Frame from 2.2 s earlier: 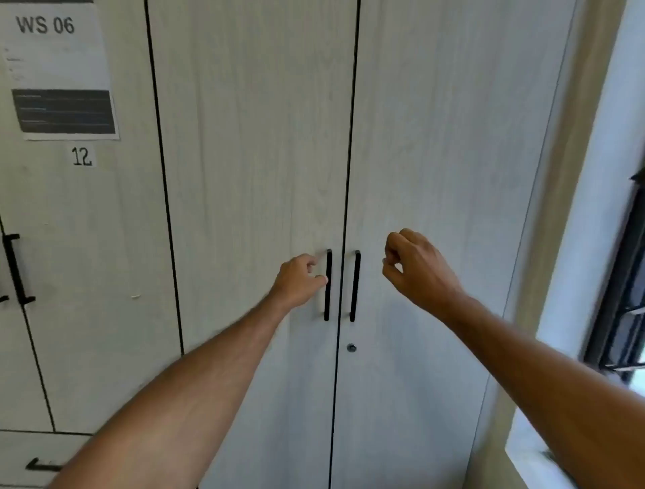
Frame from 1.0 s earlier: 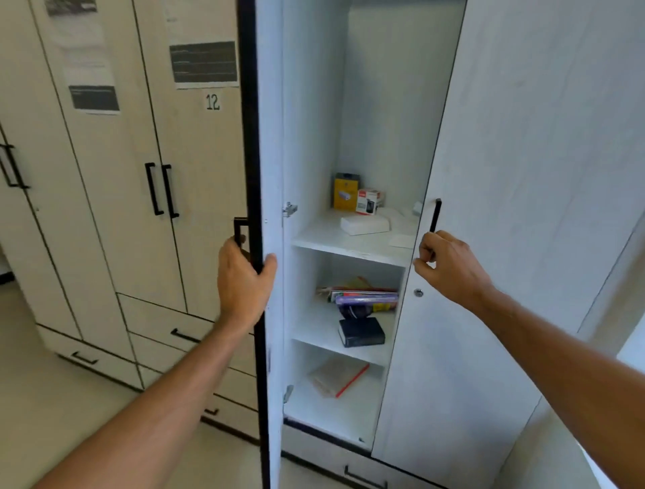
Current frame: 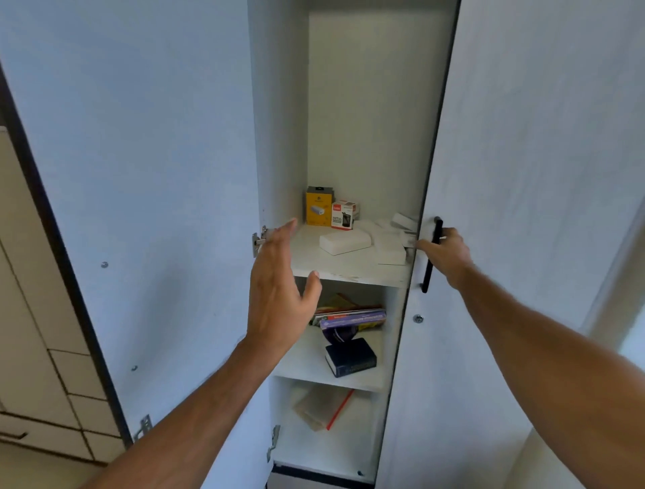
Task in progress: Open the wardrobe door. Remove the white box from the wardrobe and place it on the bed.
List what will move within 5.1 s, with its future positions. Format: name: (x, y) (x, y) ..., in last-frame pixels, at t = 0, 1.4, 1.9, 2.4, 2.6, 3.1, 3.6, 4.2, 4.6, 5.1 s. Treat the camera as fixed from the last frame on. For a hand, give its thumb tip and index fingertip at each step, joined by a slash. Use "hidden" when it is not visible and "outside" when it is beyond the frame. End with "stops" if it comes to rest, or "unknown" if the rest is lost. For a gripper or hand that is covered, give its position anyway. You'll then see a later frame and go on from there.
right wardrobe door: (519, 242) outside (596, 308) stops
white PICO tracker box: hidden (433, 242) (433, 242) (433, 242) (432, 241) (422, 228) (363, 233) (374, 248) (333, 283) outside
white PICO tracker box: hidden (423, 256) (423, 256) (423, 256) (423, 256) (423, 256) (412, 239) (411, 229) (361, 266) outside
left hand: (316, 271)/(290, 222) (492, 313)/(471, 264) (408, 269)/(399, 241) (395, 249)/(387, 232) (399, 237)/(392, 223) (410, 220)/(407, 227) (357, 230)/(357, 235) (368, 247)/(364, 233) (354, 290)/(328, 266) outside
right hand: (417, 241)/(436, 233) outside (468, 268)/(482, 254) (451, 239)/(450, 254) (452, 233)/(449, 245) (440, 212)/(437, 221) (403, 255)/(419, 246) (411, 251)/(425, 235) (383, 283)/(378, 271) outside

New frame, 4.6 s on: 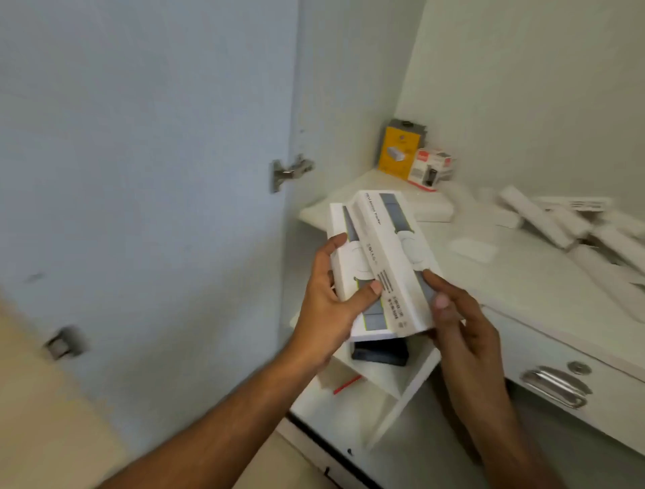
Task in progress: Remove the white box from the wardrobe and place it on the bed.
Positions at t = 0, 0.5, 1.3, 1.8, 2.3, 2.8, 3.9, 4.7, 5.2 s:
white PICO tracker box: (353, 267) outside hidden hidden hidden hidden hidden hidden hidden
white PICO tracker box: (398, 260) outside hidden hidden hidden hidden hidden hidden hidden
white PICO tracker box: (610, 282) (610, 282) (610, 282) (610, 282) (610, 282) (610, 282) (610, 282) (611, 273) (567, 262)
white PICO tracker box: (620, 245) (620, 245) (620, 245) (620, 245) (620, 245) (620, 245) (620, 245) (620, 245) (633, 272)
left hand: (379, 289)/(351, 240) outside unknown
right hand: (428, 302)/(428, 276) outside unknown

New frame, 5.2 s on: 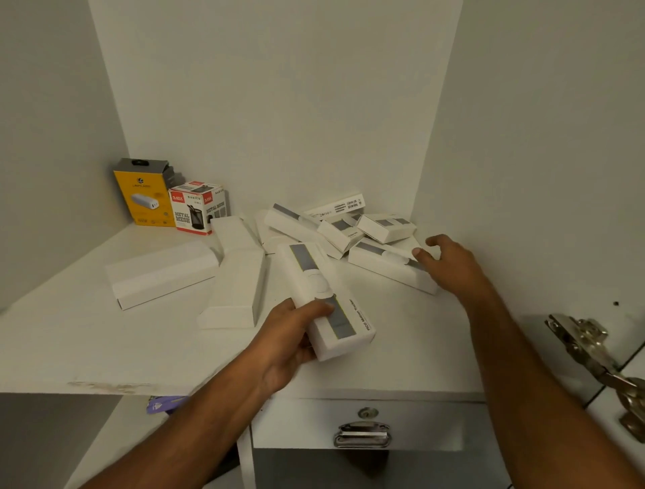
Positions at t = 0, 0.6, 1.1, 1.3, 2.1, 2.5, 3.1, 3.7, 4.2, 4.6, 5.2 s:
white PICO tracker box: (322, 295) (205, 397) hidden hidden hidden hidden hidden hidden hidden hidden hidden
white PICO tracker box: (393, 266) (388, 280) outside outside hidden hidden hidden hidden hidden hidden hidden
left hand: (330, 310)/(328, 298) (217, 406)/(236, 378) unknown
right hand: (415, 249)/(429, 243) (396, 304)/(430, 288) outside outside unknown

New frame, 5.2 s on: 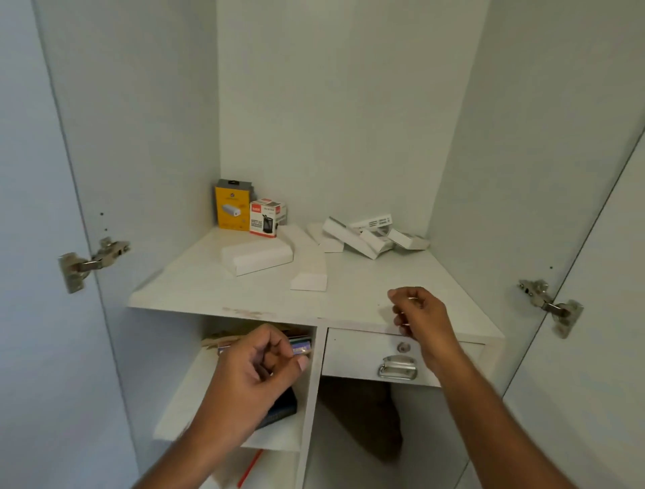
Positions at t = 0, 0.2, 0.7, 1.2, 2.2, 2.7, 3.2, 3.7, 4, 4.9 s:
white PICO tracker box: (407, 239) (407, 239) (409, 237) (393, 219) (323, 238) (267, 313) hidden hidden hidden hidden
white PICO tracker box: (376, 240) (376, 240) (376, 240) (387, 241) (407, 244) (369, 251) hidden hidden hidden hidden
left hand: (308, 360)/(289, 361) (332, 317)/(318, 318) (356, 259)/(344, 263) (362, 231)/(355, 234) (323, 257)/(320, 250) (266, 367)/(259, 345) unknown
right hand: (390, 293)/(392, 296) (416, 259)/(414, 272) (414, 230)/(407, 247) (402, 224)/(397, 232) (403, 251)/(433, 248) (376, 280)/(388, 256) unknown

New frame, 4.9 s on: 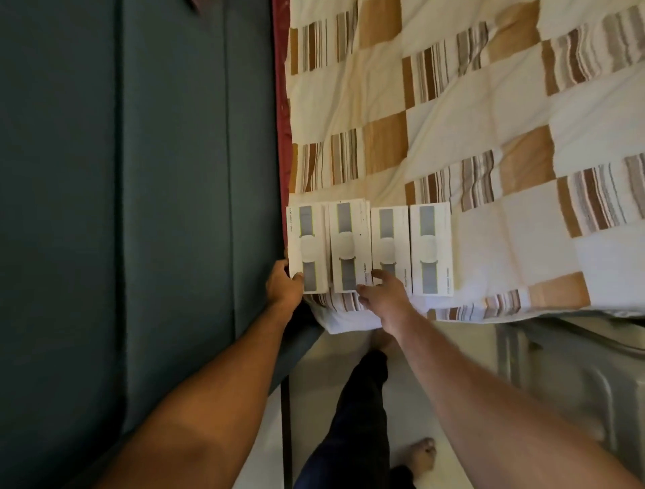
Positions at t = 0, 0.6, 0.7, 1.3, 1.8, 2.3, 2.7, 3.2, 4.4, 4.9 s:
left hand: (300, 274)/(290, 264) (571, 342)/(571, 344) outside unknown
right hand: (357, 287)/(371, 273) (638, 466)/(644, 482) outside unknown

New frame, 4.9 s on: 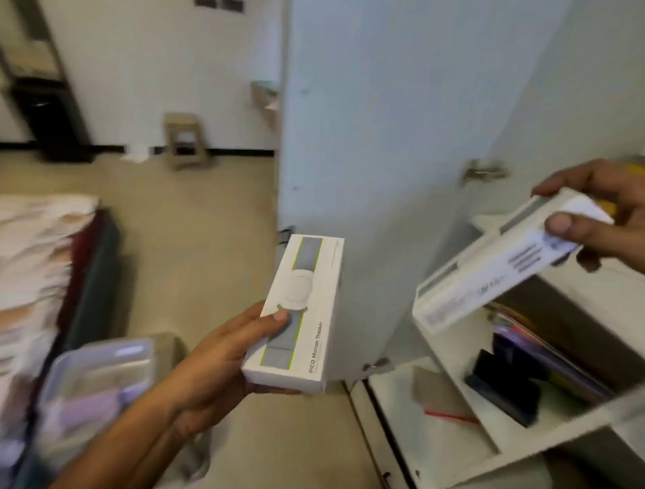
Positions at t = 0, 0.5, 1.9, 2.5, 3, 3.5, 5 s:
white PICO tracker box: (298, 308) outside outside outside hidden hidden hidden
white PICO tracker box: (509, 260) outside outside outside hidden hidden hidden
left hand: (297, 324)/(310, 308) outside outside outside (204, 315)/(204, 318) (567, 281)/(571, 285) (609, 261)/(594, 224)
right hand: (543, 216)/(538, 192) (25, 350)/(44, 350) outside outside (226, 318)/(227, 323) (598, 280)/(598, 283) outside

